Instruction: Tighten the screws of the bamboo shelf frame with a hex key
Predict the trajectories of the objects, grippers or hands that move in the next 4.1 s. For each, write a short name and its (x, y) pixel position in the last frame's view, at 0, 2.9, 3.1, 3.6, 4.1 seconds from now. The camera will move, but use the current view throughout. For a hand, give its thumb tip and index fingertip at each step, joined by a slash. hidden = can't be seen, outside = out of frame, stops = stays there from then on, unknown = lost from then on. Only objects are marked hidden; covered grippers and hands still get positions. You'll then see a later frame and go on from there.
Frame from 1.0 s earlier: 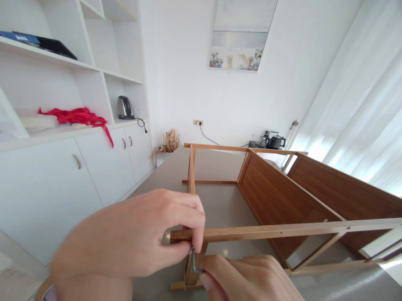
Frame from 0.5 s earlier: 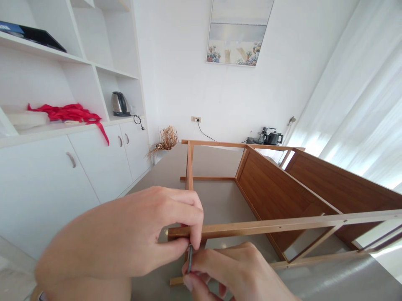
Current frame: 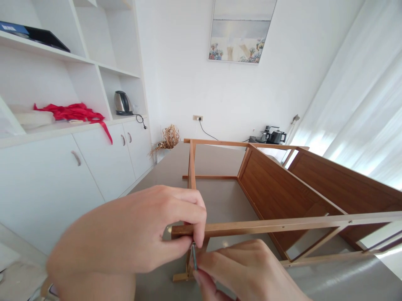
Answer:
L-shaped metal hex key: hidden hidden (205, 277) (199, 262) (197, 262)

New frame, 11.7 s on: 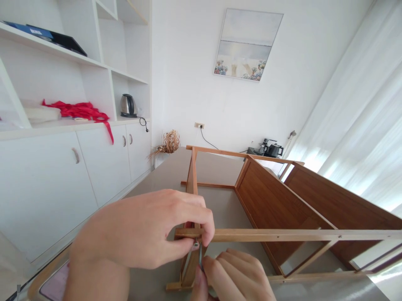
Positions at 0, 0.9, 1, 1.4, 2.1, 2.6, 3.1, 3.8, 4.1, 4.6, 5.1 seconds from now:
L-shaped metal hex key: (200, 256) (196, 257) stops
left hand: (184, 238)/(201, 252) (178, 237)/(190, 235) (180, 238)/(190, 235) (179, 238)/(190, 235) (179, 237)/(188, 233) (185, 239)/(191, 247) (183, 240)/(191, 250) (183, 240)/(193, 250) (183, 239)/(199, 249) (181, 236)/(191, 242) (182, 238)/(191, 247)
right hand: (213, 262)/(209, 291) (214, 266)/(208, 296) (215, 264)/(207, 295) (205, 261)/(195, 268) (205, 264)/(200, 284) (202, 265)/(201, 299) (201, 266)/(198, 295) (202, 267)/(202, 300) stops

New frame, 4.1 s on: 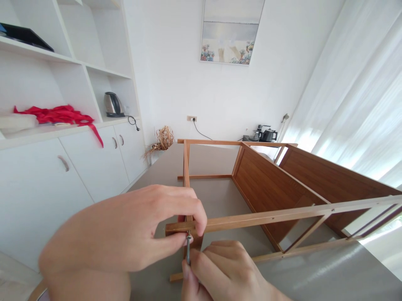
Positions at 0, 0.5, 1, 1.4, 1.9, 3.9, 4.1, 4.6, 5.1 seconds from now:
L-shaped metal hex key: (188, 253) (188, 253) (189, 253) (188, 268) (192, 275) (189, 267) (187, 256) (186, 258) (185, 252)
left hand: (176, 235)/(192, 243) (174, 233)/(184, 237) (175, 234)/(184, 242) (174, 233)/(177, 231) (176, 237)/(173, 229) (184, 241)/(179, 241) (190, 245)/(181, 244) (194, 235)/(184, 244) (190, 239)/(184, 244)
right hand: (197, 259)/(199, 289) (199, 258)/(201, 291) (199, 259)/(202, 289) (197, 269)/(201, 294) (202, 286)/outside (200, 272)/(195, 267) (203, 258)/(207, 273) (212, 254)/(204, 264) (214, 253)/(208, 263)

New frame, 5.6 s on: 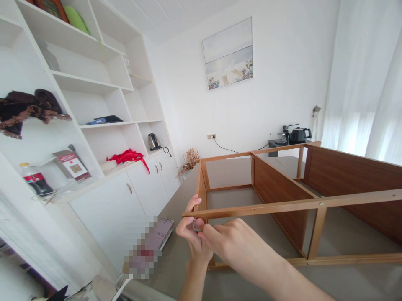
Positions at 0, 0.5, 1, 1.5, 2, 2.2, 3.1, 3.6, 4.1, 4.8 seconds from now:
L-shaped metal hex key: (196, 229) (196, 230) (196, 231) (196, 232) (189, 246) (201, 230) (199, 228) (199, 227) (198, 226) (197, 231)
right hand: (213, 234)/(210, 241) (205, 234)/(211, 241) (209, 240)/(219, 251) (208, 238)/(203, 239) (207, 244)/(197, 239) (212, 230)/(211, 238) (211, 227)/(213, 234) (211, 225)/(212, 233) (209, 227)/(214, 237) (209, 233)/(215, 247)

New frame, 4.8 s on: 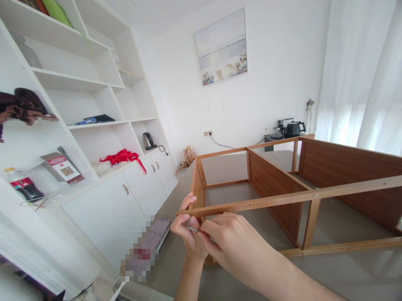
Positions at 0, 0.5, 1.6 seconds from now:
L-shaped metal hex key: (192, 229) (193, 230) (189, 237)
right hand: (204, 231)/(210, 244) (204, 234)/(204, 246) (201, 242)/(198, 245)

